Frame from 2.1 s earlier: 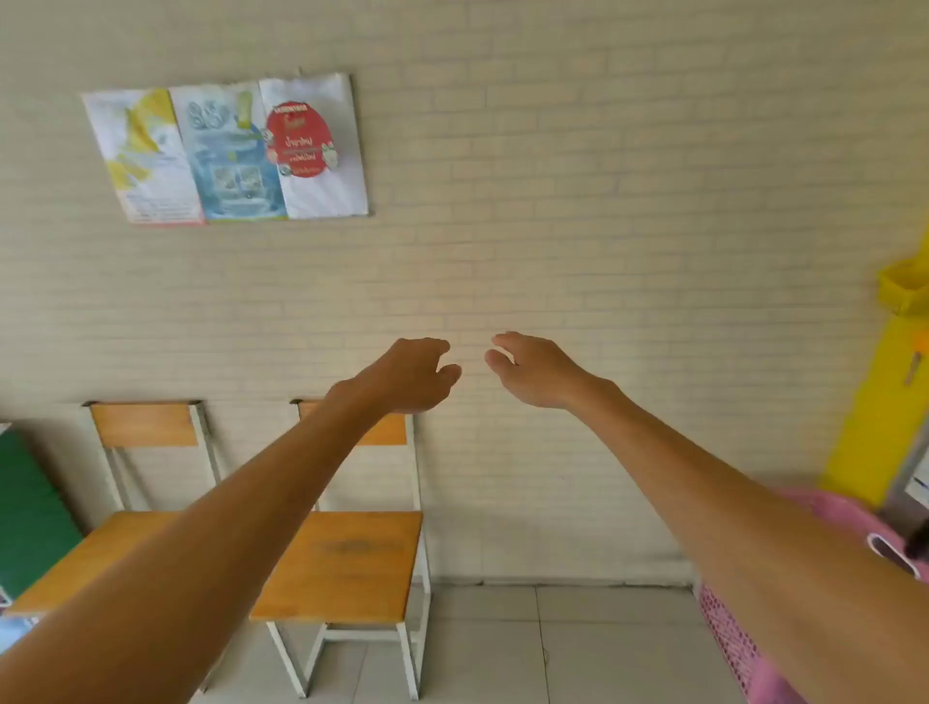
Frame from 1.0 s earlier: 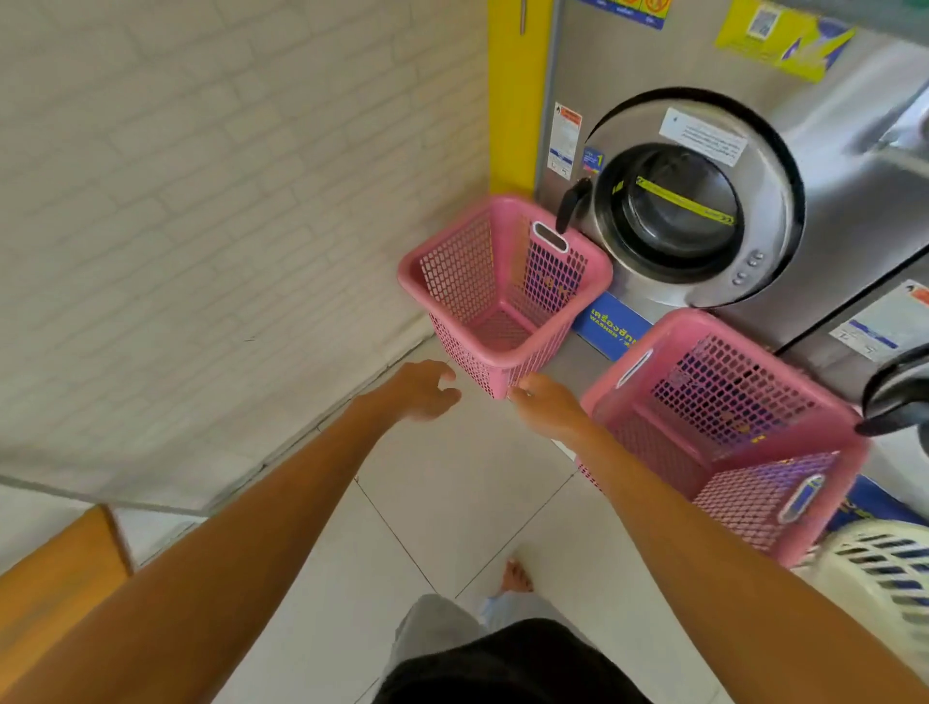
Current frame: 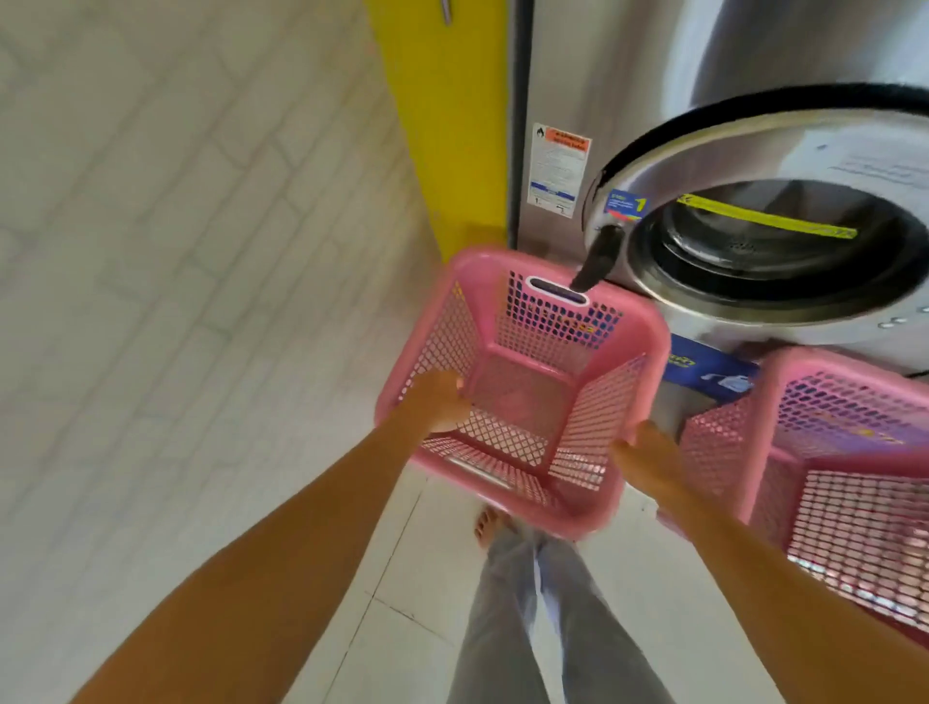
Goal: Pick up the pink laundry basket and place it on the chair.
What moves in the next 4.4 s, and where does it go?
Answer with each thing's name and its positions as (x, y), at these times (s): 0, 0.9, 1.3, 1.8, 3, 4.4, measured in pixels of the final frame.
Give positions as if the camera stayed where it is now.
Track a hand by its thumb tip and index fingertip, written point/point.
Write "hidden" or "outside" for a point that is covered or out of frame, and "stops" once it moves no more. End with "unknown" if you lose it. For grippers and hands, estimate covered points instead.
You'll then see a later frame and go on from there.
pink laundry basket: (523, 392) (529, 440) (499, 506) (438, 687) outside outside
left hand: (463, 399)/(465, 390) (421, 406)/(405, 392) (389, 546)/(367, 542) outside outside unknown
right hand: (617, 444)/(631, 444) (634, 458)/(663, 424) (625, 469)/(633, 423) (524, 560)/(486, 504) outside outside

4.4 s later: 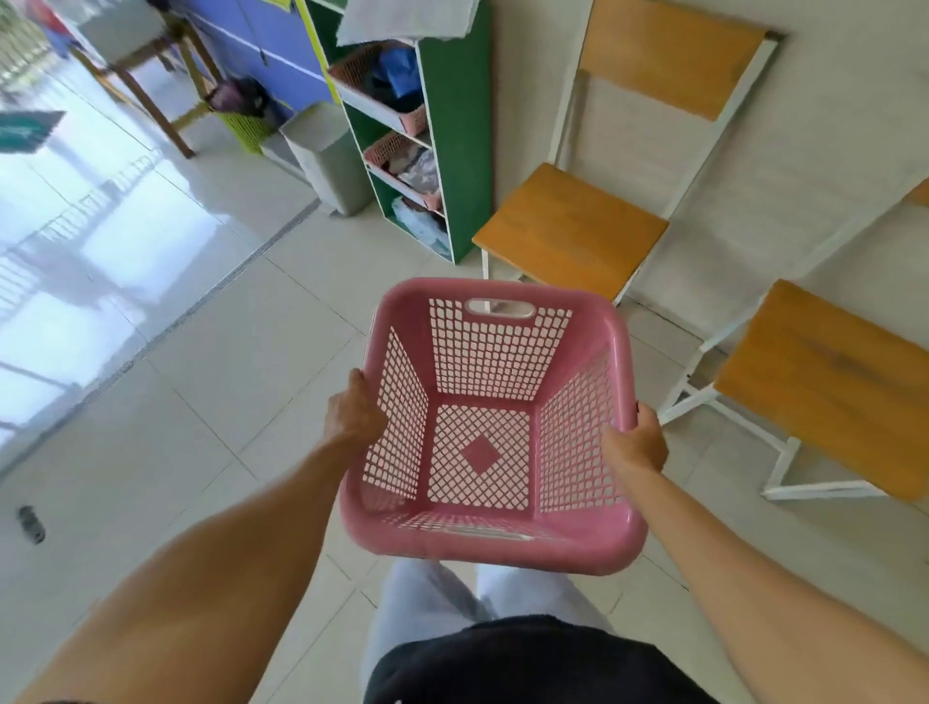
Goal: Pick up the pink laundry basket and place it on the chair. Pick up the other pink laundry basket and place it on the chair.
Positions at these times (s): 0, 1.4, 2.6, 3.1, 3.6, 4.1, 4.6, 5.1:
pink laundry basket: (493, 428) (492, 391) (494, 378) (492, 358) stops
left hand: (363, 408)/(367, 390) (409, 321)/(405, 311) (425, 323)/(427, 304) (499, 373)/(532, 355) (704, 601)/(749, 596) outside outside outside
right hand: (613, 436)/(622, 414) (527, 403)/(537, 407) (533, 393)/(548, 399) (542, 446)/(559, 457) (705, 699)/outside outside outside outside

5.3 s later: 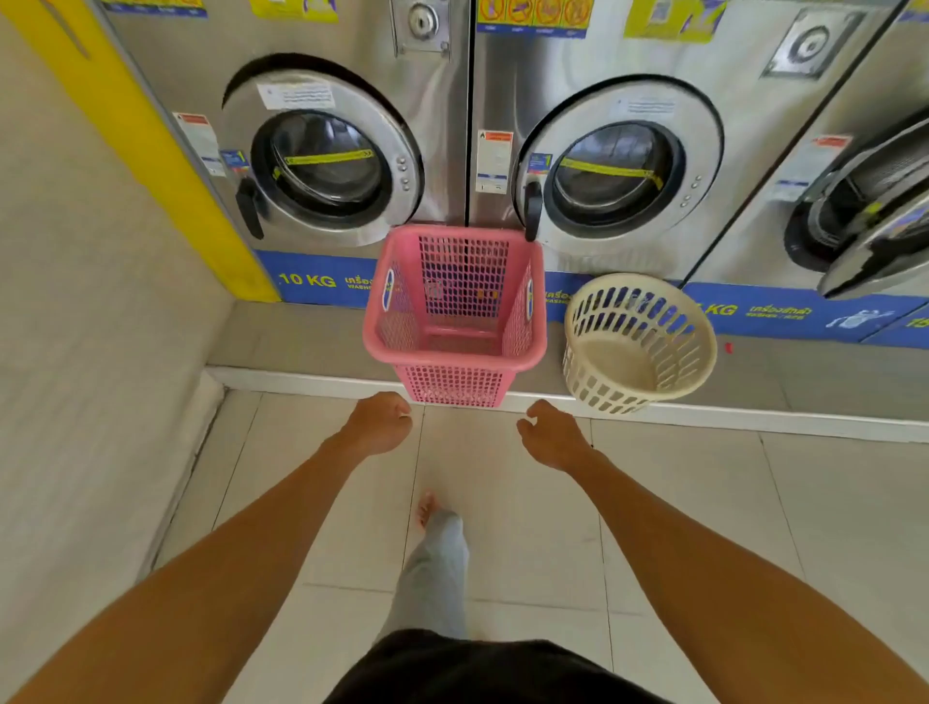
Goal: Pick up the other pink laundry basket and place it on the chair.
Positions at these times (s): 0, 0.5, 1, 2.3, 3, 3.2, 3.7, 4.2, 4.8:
pink laundry basket: (456, 312) (456, 312) (459, 321) (401, 409) outside outside outside outside outside
left hand: (402, 421)/(408, 418) (404, 295)/(402, 313) (388, 292)/(376, 262) (326, 457)/(265, 454) outside outside unknown
right hand: (522, 421)/(531, 414) (524, 319)/(531, 326) (522, 296)/(537, 275) (420, 301)/(412, 279) (296, 643)/(217, 650) outside outside outside outside

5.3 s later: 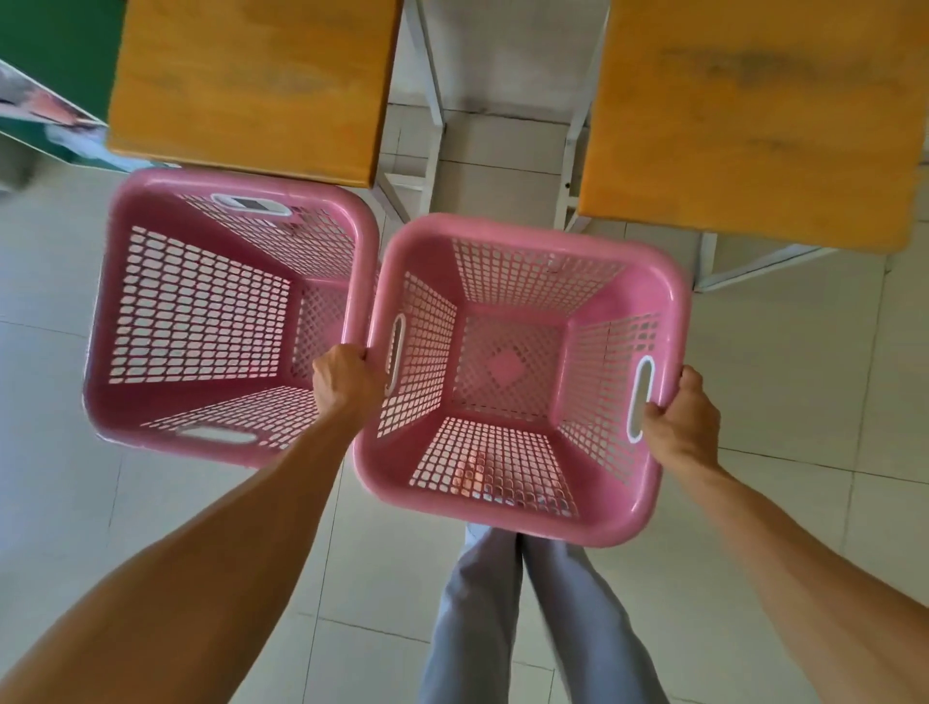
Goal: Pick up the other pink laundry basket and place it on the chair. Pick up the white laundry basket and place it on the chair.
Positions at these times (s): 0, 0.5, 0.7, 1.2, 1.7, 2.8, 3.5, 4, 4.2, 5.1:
pink laundry basket: (521, 379) (511, 367) (497, 361) (416, 319) stops
left hand: (374, 368)/(375, 365) (372, 345)/(359, 352) (390, 364)/(379, 363) (709, 610)/(674, 600) outside outside outside outside outside outside
right hand: (655, 408)/(668, 382) (635, 387)/(670, 363) (625, 408)/(656, 382) (833, 655)/(835, 623) outside outside outside outside outside outside

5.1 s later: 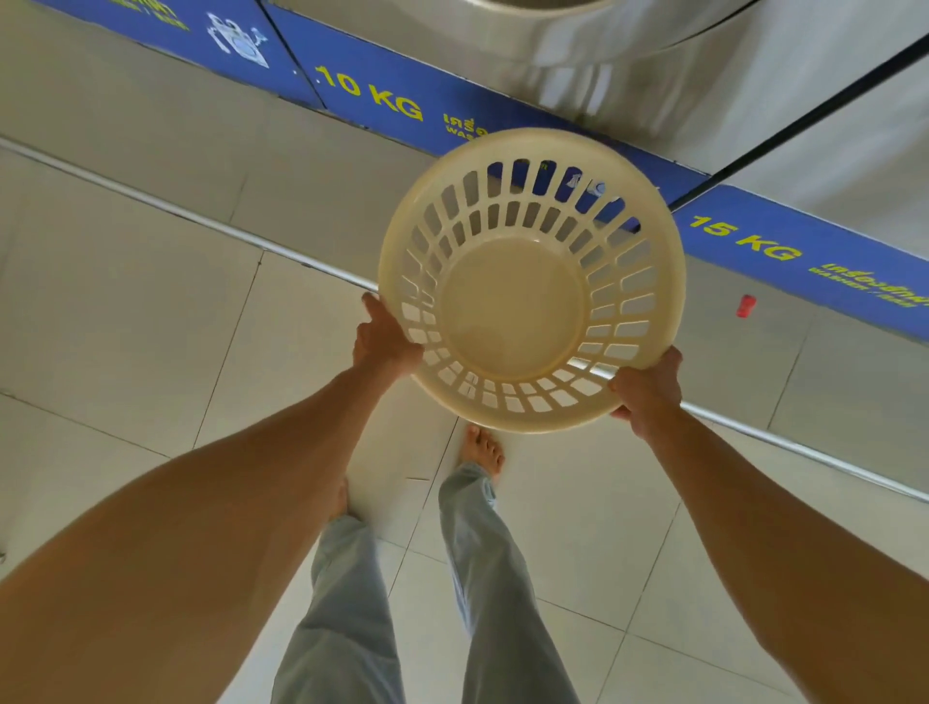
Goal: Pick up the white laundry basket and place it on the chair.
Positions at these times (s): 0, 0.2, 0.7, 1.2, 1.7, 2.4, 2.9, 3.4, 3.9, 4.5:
round white laundry basket: (530, 280) (502, 301) (386, 411) (230, 526) outside outside outside (45, 627) (63, 622) (59, 630)
left hand: (419, 346)/(376, 302) (396, 375)/(363, 352) (263, 546)/(231, 524) outside outside outside outside outside outside outside
right hand: (618, 385)/(649, 348) (609, 389)/(634, 347) (449, 435)/(489, 404) (208, 584)/(205, 498) outside outside outside outside outside outside

